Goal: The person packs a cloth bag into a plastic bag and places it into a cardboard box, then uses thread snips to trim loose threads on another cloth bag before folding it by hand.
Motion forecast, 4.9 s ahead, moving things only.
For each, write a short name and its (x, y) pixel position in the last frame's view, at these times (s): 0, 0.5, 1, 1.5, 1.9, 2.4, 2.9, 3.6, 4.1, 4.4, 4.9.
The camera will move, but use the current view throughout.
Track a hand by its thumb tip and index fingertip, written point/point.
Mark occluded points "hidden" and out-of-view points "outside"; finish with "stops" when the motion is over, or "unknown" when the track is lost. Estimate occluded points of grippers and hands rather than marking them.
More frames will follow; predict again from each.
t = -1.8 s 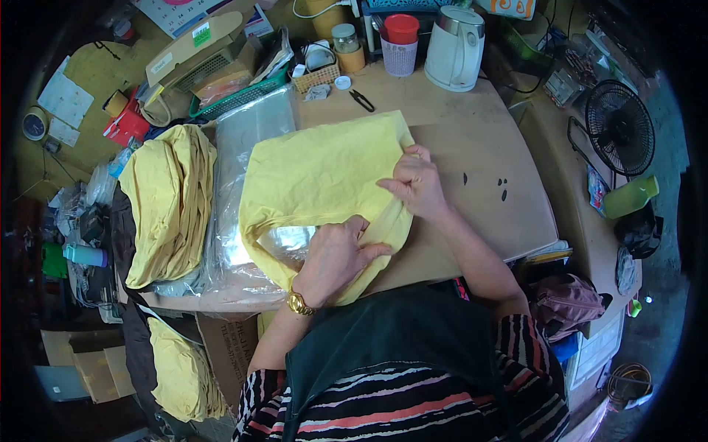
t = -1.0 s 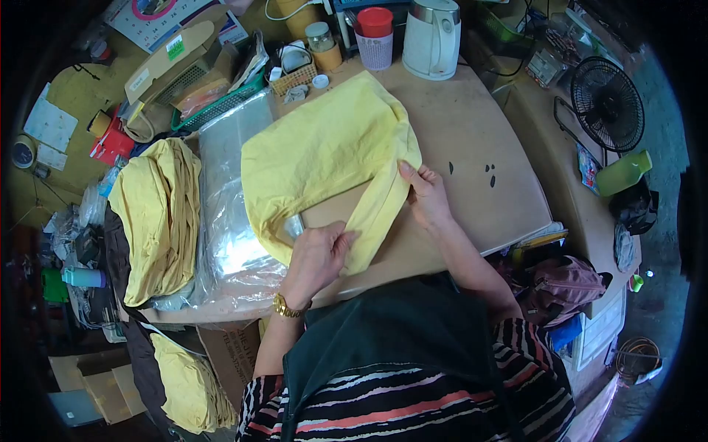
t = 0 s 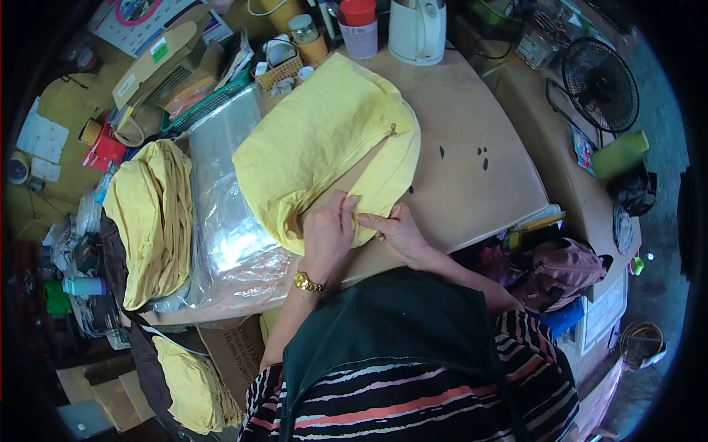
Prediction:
yellow cloth shoulder bag: (321, 140) (326, 141) (324, 145) (307, 125) (309, 125) (308, 123) (308, 123) (302, 128) (308, 134) (308, 136) (316, 130)
left hand: (352, 199)/(345, 208) (341, 205)/(333, 214) (311, 226)/(310, 226) (270, 204)/(295, 183) (278, 203)/(308, 180) (300, 201)/(321, 186) (298, 203)/(316, 182) (260, 202)/(274, 181) (268, 209)/(280, 193) (289, 204)/(300, 197) (284, 209)/(298, 201)
right hand: (360, 218)/(357, 211) (343, 263)/(360, 252) (342, 198)/(359, 186) (343, 206)/(365, 208) (355, 189)/(365, 185) (309, 190)/(315, 184) (322, 171)/(324, 171) (395, 200)/(399, 185) (377, 182)/(387, 183) (367, 190)/(384, 191) (336, 194)/(348, 187)

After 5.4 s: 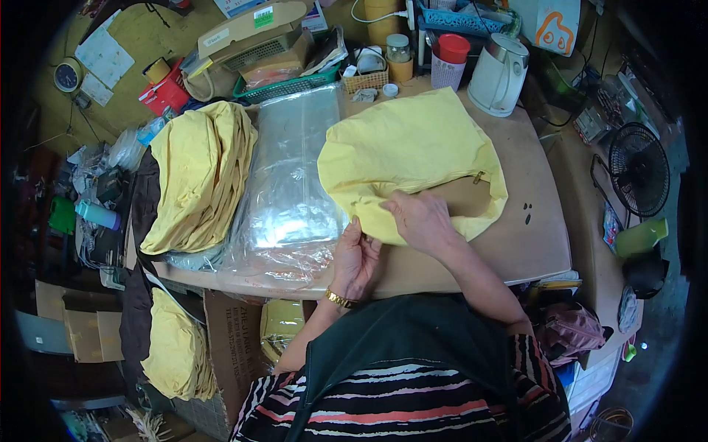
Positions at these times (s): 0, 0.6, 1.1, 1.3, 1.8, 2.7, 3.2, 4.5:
yellow cloth shoulder bag: (407, 148) (404, 187) (404, 85) (423, 99) (404, 179) (415, 204) (419, 211) (418, 202)
left hand: (352, 214)/(366, 210) (332, 174)/(327, 169) (263, 112)/(261, 104) (299, 185)/(301, 185) (336, 225)/(333, 201) (325, 201)/(326, 199) (328, 207)/(326, 206) (489, 194)/(481, 188)
right hand: (386, 210)/(397, 209) (443, 108)/(444, 94) (544, 51)/(542, 48) (559, 147)/(557, 142) (502, 195)/(504, 188) (510, 168)/(504, 171) (495, 189)/(492, 197) (494, 192)/(495, 196)

